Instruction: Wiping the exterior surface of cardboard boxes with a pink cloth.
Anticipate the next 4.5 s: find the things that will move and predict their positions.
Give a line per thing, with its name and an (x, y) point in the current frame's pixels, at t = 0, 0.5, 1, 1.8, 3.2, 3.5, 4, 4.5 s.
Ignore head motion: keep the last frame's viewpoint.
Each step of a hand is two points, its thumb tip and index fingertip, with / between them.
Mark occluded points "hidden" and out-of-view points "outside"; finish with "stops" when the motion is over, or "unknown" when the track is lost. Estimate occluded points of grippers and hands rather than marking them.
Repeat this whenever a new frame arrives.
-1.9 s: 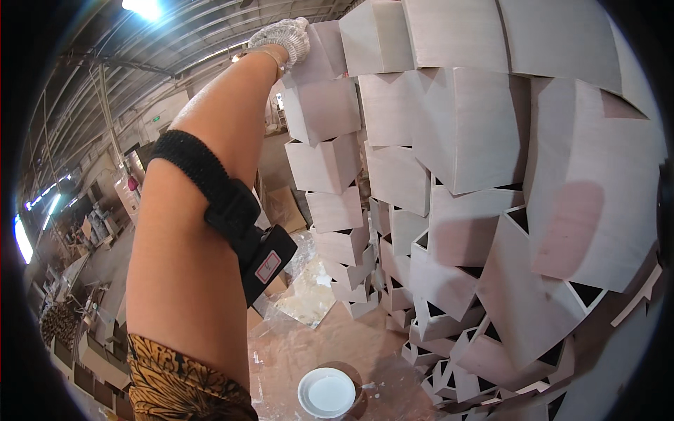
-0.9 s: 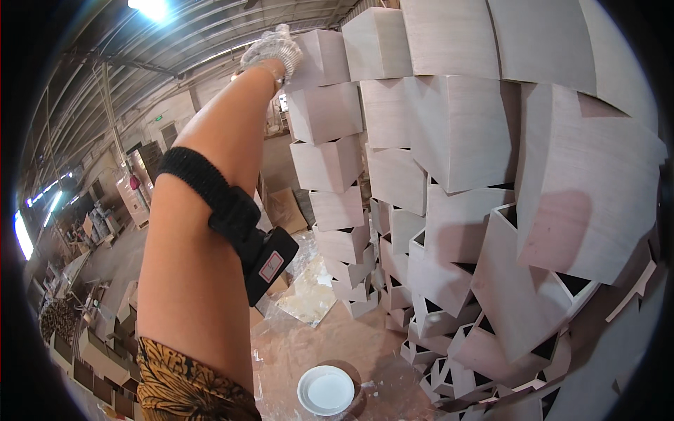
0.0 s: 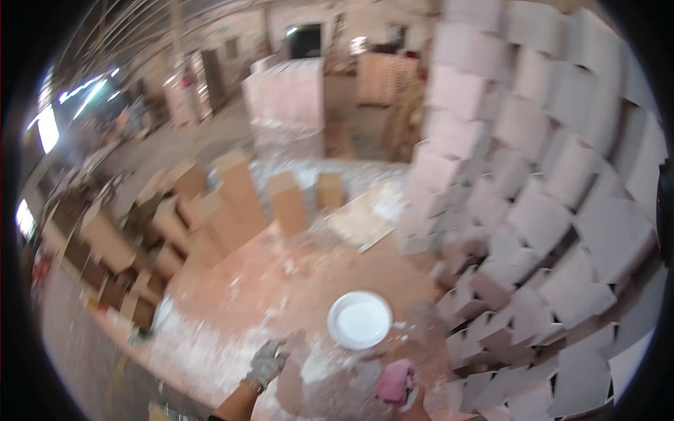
brown cardboard box: (233, 168) (233, 168) (118, 216) (258, 348) (294, 373) (292, 377) stops
pink cloth: (395, 382) (329, 394) (283, 393) (315, 390) (391, 338) (390, 338) (336, 378) (307, 367)
left hand: (288, 352)/(285, 339) (186, 315)/(175, 304) (107, 230)/(101, 227) (241, 359)/(244, 354) (262, 378)/(276, 376) (260, 379)/(273, 378) (263, 380)/(274, 378) (268, 377)/(278, 375)
right hand: (400, 377)/(398, 373) (335, 390)/(332, 385) (291, 384)/(285, 380) (326, 384)/(325, 370) (388, 331)/(386, 321) (390, 330)/(387, 320) (334, 372)/(332, 365) (306, 359)/(307, 353)

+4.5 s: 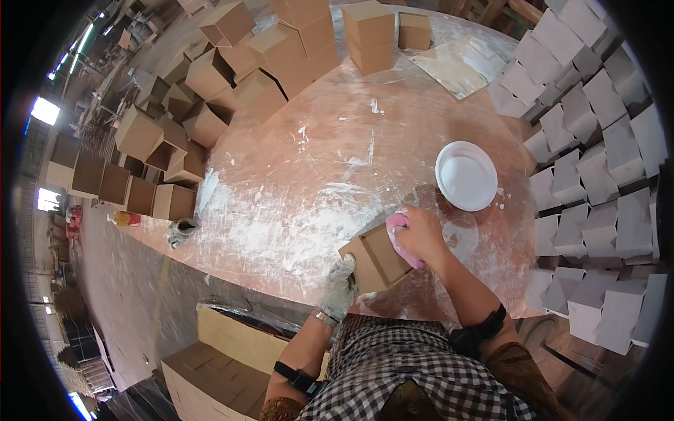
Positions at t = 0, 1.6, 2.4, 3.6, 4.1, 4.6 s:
brown cardboard box: (377, 258) (375, 255) (370, 255) (372, 251) (380, 247) (392, 231)
pink cloth: (402, 238) (397, 272) (380, 259) (398, 275) (392, 285) (421, 260)
left hand: (350, 256)/(360, 251) (345, 246)/(357, 240) (345, 242)/(357, 235) (345, 230)/(357, 226) (358, 225)/(369, 219) (373, 246)/(383, 238)
right hand: (401, 228)/(401, 219) (398, 274)/(389, 260) (389, 265)/(372, 248) (408, 278)/(396, 271) (405, 291)/(391, 283) (419, 262)/(416, 258)

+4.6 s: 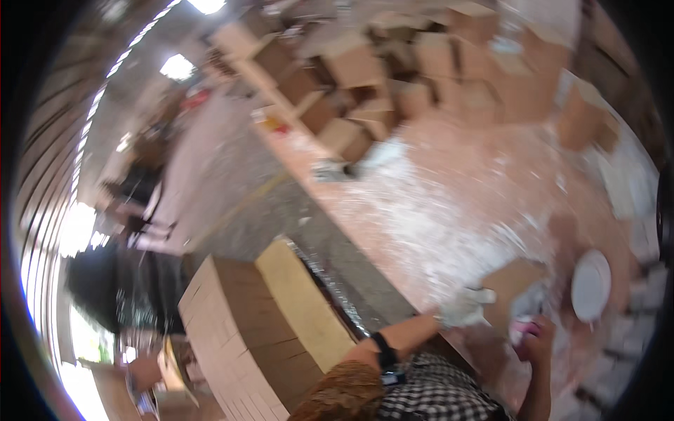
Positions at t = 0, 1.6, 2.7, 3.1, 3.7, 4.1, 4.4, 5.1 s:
brown cardboard box: (513, 293) (456, 308) (455, 307) (457, 307) (464, 311) stops
pink cloth: (523, 330) (475, 339) (463, 339) (493, 308) (479, 333) (470, 348) (480, 340) (483, 304)
left hand: (493, 297)/(500, 294) (442, 275)/(452, 277) (444, 274)/(453, 275) (447, 274)/(455, 274) (459, 280)/(466, 276) (463, 281)/(469, 278) (462, 279)/(467, 277) (454, 283)/(463, 285)
right hand: (522, 332)/(520, 327) (480, 344)/(470, 338) (465, 347)/(463, 338) (500, 317)/(497, 308) (478, 354)/(482, 347) (477, 355)/(475, 346) (478, 351)/(474, 340) (487, 310)/(488, 299)

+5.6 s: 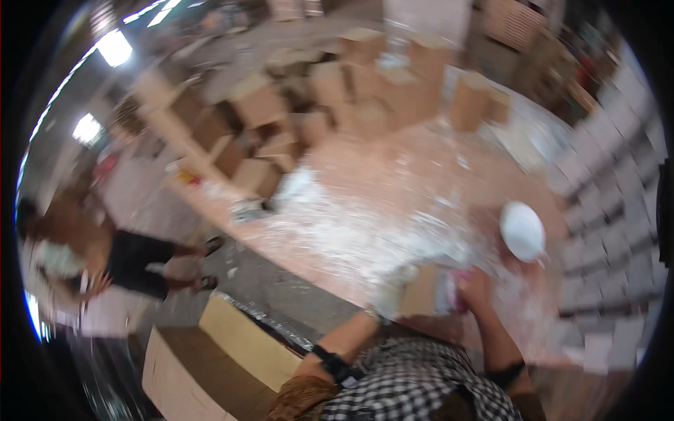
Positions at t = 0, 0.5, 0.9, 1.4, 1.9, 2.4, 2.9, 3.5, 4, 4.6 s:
brown cardboard box: (430, 290) (438, 285) (439, 280) (434, 279) (426, 283) (422, 292) (416, 294) (413, 294) (418, 301) (421, 290)
pink cloth: (458, 288) (477, 271) (471, 265) (458, 293) (456, 276) (466, 275) (455, 305) (449, 316) (448, 284) (437, 266)
left hand: (414, 269)/(425, 269) (429, 262)/(433, 260) (427, 256)/(437, 257) (424, 258)/(430, 259) (418, 263)/(423, 264) (410, 269)/(414, 270) (403, 289)/(408, 283) (402, 302)/(402, 291) (393, 300)/(395, 290) (402, 283)/(408, 276)
right hand: (461, 278)/(464, 275) (470, 260)/(470, 262) (467, 261)/(464, 259) (453, 299)/(453, 299) (450, 272)/(448, 267) (458, 275)/(453, 270) (451, 301)/(447, 297) (447, 307)/(440, 302) (450, 288)/(446, 279) (439, 264)/(438, 259)

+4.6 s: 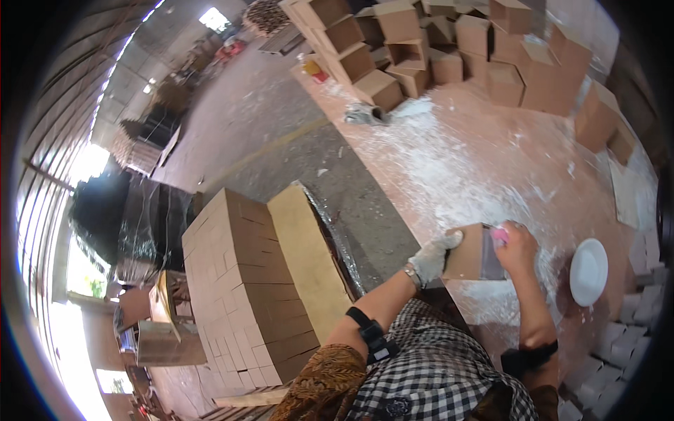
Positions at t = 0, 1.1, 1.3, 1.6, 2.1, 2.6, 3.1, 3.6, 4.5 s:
brown cardboard box: (473, 253) (479, 253) (478, 254) (477, 252) (480, 251) (484, 255) (489, 246) stops
pink cloth: (499, 238) (514, 262) (503, 242) (511, 241) (511, 254) (513, 265) (493, 271) (504, 254) (487, 285)
left hand: (461, 234)/(470, 233) (455, 235)/(464, 233) (459, 234)/(468, 233) (461, 234)/(468, 234) (469, 226)/(476, 230) (485, 236)/(488, 239) (487, 226)/(492, 232) (484, 224)/(490, 231) (473, 220)/(480, 226)
right hand: (501, 237)/(503, 232) (516, 252)/(515, 243) (505, 234)/(508, 225) (514, 230)/(515, 229) (512, 243)/(513, 233) (516, 254)/(519, 244) (497, 268)/(501, 256) (509, 247)/(511, 238) (484, 287)/(489, 278)

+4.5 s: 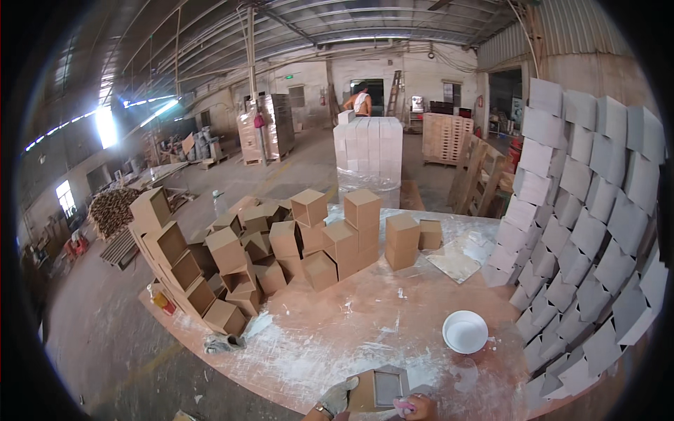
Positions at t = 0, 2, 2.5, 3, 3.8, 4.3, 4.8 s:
pink cloth: (404, 405) (420, 400) (408, 403) (396, 406) hidden hidden hidden
left hand: (356, 380)/(364, 379) (245, 218)/(237, 203) (91, 326)/(83, 328) (123, 336)/(118, 337) (274, 182)/(267, 160) (211, 279)/(209, 269) (95, 344)/(81, 335)

